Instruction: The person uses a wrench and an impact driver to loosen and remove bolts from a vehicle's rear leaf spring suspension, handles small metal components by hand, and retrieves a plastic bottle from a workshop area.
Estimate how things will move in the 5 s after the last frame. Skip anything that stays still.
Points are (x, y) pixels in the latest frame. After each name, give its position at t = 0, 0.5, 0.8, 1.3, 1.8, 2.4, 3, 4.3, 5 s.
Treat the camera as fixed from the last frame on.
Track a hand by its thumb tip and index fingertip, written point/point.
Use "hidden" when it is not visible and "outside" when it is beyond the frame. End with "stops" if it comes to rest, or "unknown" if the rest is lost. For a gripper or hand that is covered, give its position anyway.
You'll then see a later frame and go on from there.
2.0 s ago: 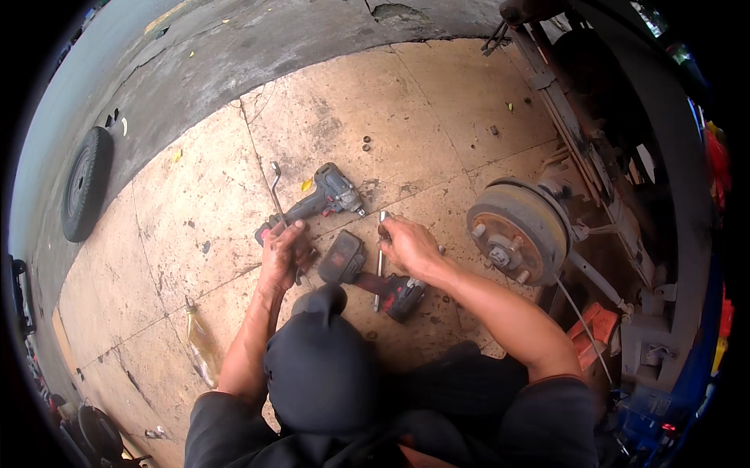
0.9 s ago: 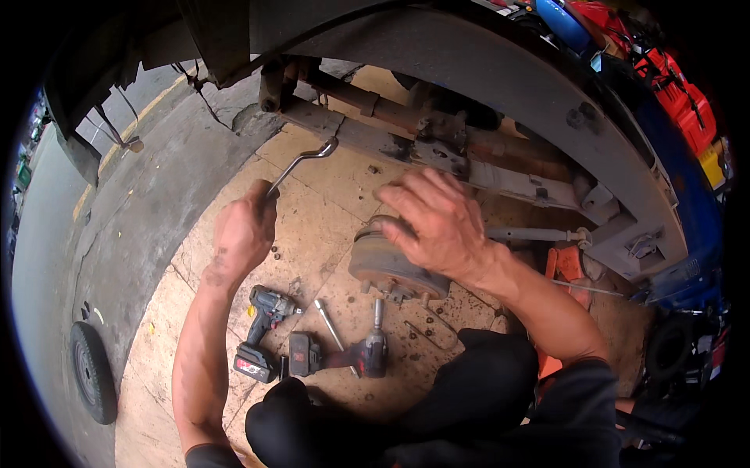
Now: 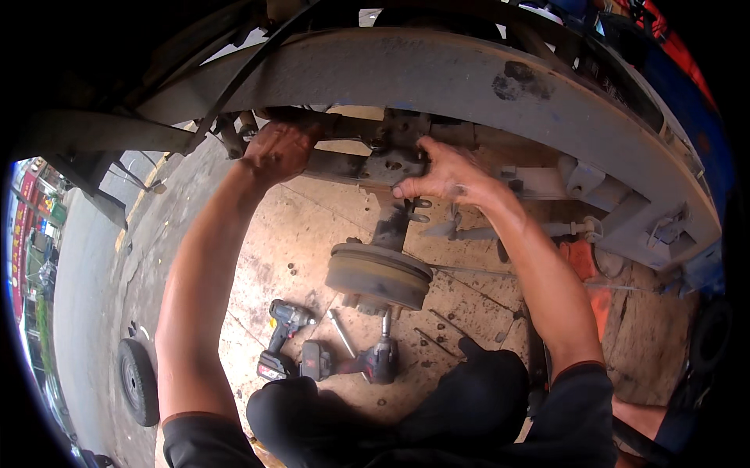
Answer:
silver offset ring wrench: (314, 137) (322, 138) (322, 155) (320, 154) (339, 197) (407, 205) (321, 223) (254, 367) (307, 157)
left hand: (306, 136)/(319, 125) (304, 135)/(314, 126) (310, 164)/(304, 166) (306, 159)/(306, 157) (355, 202)/(350, 196) (401, 187)/(410, 199) (325, 218)/(332, 212) (257, 371)/(265, 373) (317, 158)/(311, 157)
right hand: (399, 199)/(424, 143) (395, 204)/(419, 144) (398, 203)/(423, 145) (400, 202)/(425, 145) (402, 206)/(425, 148) (422, 201)/(421, 149) (388, 149)/(411, 135) (384, 145)/(390, 132) (398, 194)/(432, 150)

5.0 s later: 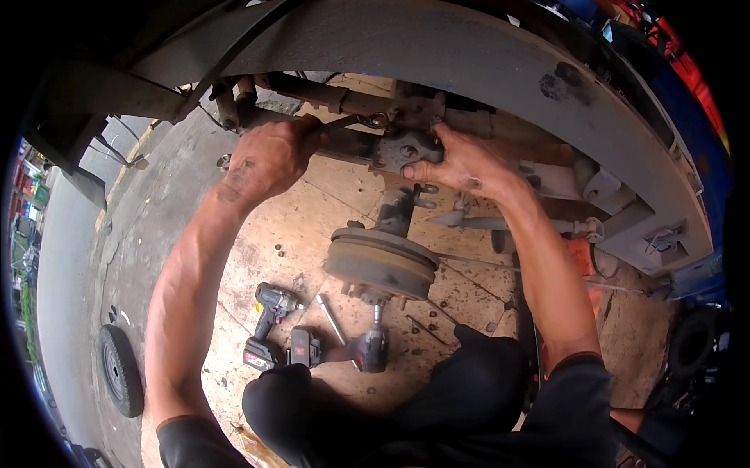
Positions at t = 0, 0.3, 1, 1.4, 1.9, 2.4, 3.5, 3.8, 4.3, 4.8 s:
silver offset ring wrench: (309, 132) (324, 129) (409, 196) (359, 171) (323, 125) (324, 136) (416, 193) (408, 198) (328, 170) (427, 185)
left hand: (322, 134)/(313, 133) (332, 129)/(330, 125) (403, 157)/(406, 173) (366, 151)/(368, 167) (330, 122)/(332, 116) (350, 132)/(349, 133) (413, 163)/(418, 171) (405, 164)/(407, 168) (353, 151)/(354, 162) (416, 161)/(427, 167)
right hand: (407, 178)/(440, 135) (403, 181)/(436, 134) (410, 177)/(431, 137) (404, 180)/(433, 138) (402, 182)/(432, 137) (404, 181)/(432, 138) (423, 174)/(432, 135) (427, 180)/(436, 129) (420, 181)/(433, 127) (456, 192)/(458, 135)

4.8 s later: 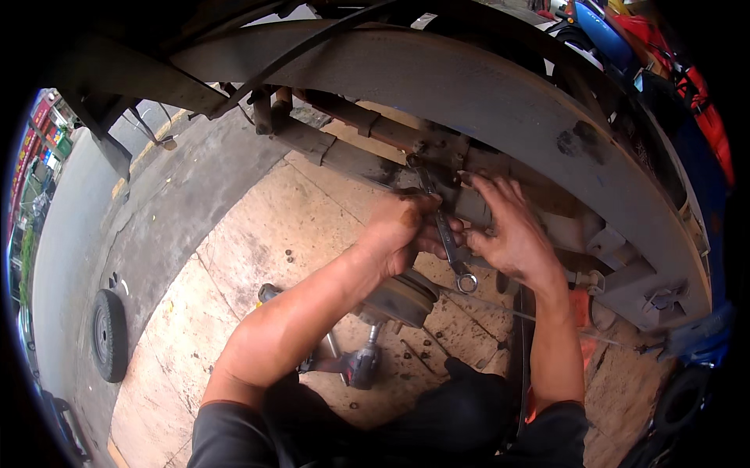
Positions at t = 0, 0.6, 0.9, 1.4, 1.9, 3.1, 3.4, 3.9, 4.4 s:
silver offset ring wrench: (441, 220) (483, 178) (488, 144) (420, 124) (326, 164) (391, 113) (327, 180) (477, 183) (456, 132)
left hand: (433, 196)/(443, 203) (397, 217)/(393, 194) (407, 240)/(406, 195) (411, 242)/(408, 199) (419, 254)/(421, 221) (411, 249)/(409, 200) (409, 251)/(412, 208) (412, 248)/(410, 201) (419, 250)/(414, 202)
right hand: (467, 231)/(477, 177) (542, 183)/(535, 182) (518, 115)/(519, 111) (410, 50)/(402, 52) (271, 140)/(285, 137) (361, 69)/(360, 72) (297, 215)/(299, 190) (538, 202)/(533, 192) (451, 62)/(448, 68)

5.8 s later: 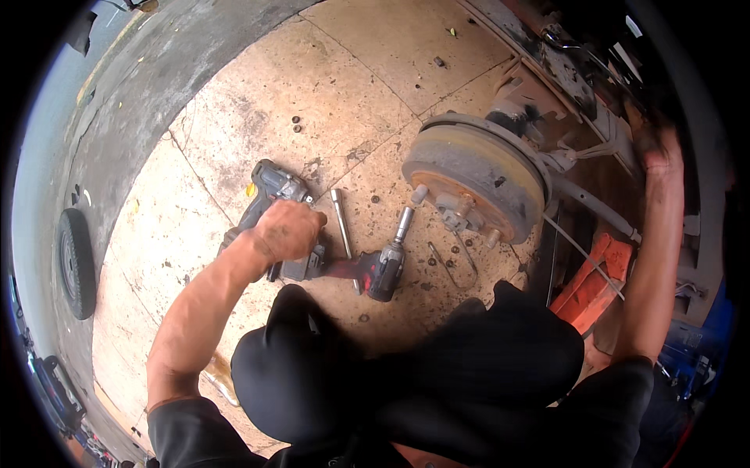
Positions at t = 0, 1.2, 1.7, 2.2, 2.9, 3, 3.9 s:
silver offset ring wrench: (600, 64) (470, 5) (601, 91) (551, 32) (612, 110) (614, 111) outside
left hand: (324, 228)/(330, 217) (329, 268)/(333, 243) (332, 267)/(335, 240) (338, 268)/(338, 243) (343, 267)/(336, 242) (342, 267)/(336, 243) (337, 267)/(336, 241)
right hand: (650, 93)/(640, 81) (378, 23)/(414, 11) (655, 128)/(645, 116) outside (635, 182)/(642, 165) (664, 167)/(660, 156) outside

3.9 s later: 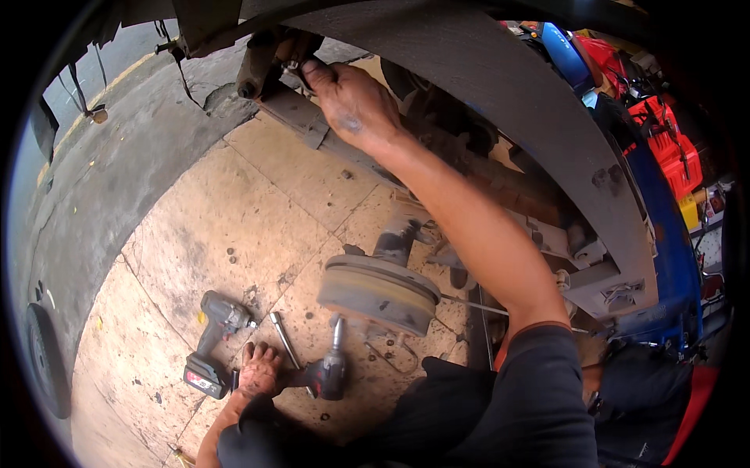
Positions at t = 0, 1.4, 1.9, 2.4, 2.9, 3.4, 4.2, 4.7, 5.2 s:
silver offset ring wrench: (314, 90) (471, 152) (463, 124) (442, 129) (427, 131) (415, 131) (396, 131) (363, 107) (477, 219)
steel socket extension bar: (287, 344) (287, 344) (295, 349) (258, 316) (261, 215) (505, 79) (214, 358) (228, 383) hidden
left hand: (290, 378)/(285, 356) (262, 347)/(263, 339) (288, 326)/(278, 325) (241, 295)/(240, 291) (270, 225)/(291, 196) (438, 174)/(429, 173) (238, 354)/(238, 340) (236, 397)/(231, 389) (242, 407)/(236, 401)
right hand: (314, 69)/(334, 90) (526, 151)/(514, 144) (466, 96)/(457, 91) (457, 108)/(449, 99) (439, 105)/(433, 100) (434, 110)/(435, 109) (405, 92)/(409, 89) (366, 124)/(375, 115) (442, 204)/(453, 178)

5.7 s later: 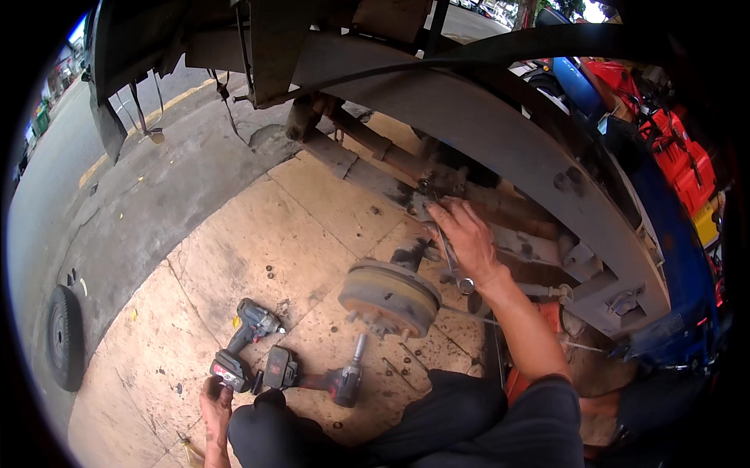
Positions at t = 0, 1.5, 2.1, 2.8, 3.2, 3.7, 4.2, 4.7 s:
silver offset ring wrench: (448, 249) (262, 343) (273, 358) (302, 350) (315, 345) (323, 337) stops
metal leaf spring clamp plate: (427, 208) (427, 208) (427, 208) (427, 208) (427, 208) (427, 203) (476, 217) (407, 367)
small metal nut: hidden (423, 177) (454, 178) (410, 347) hidden hidden hidden hidden
left hand: (233, 386)/(229, 376) (266, 368)/(267, 366) (278, 381)/(278, 375) (292, 366)/(287, 358) (298, 359)/(296, 354) (313, 310)/(309, 301) (368, 247)/(368, 243) (358, 223)/(363, 213)
right hand: (431, 228)/(429, 202) (422, 189)/(423, 177) (452, 182)/(456, 176) (407, 353)/(410, 345) (431, 354)/(420, 335) (420, 237)/(432, 175) (465, 259)/(473, 197) (408, 397)/(417, 371)

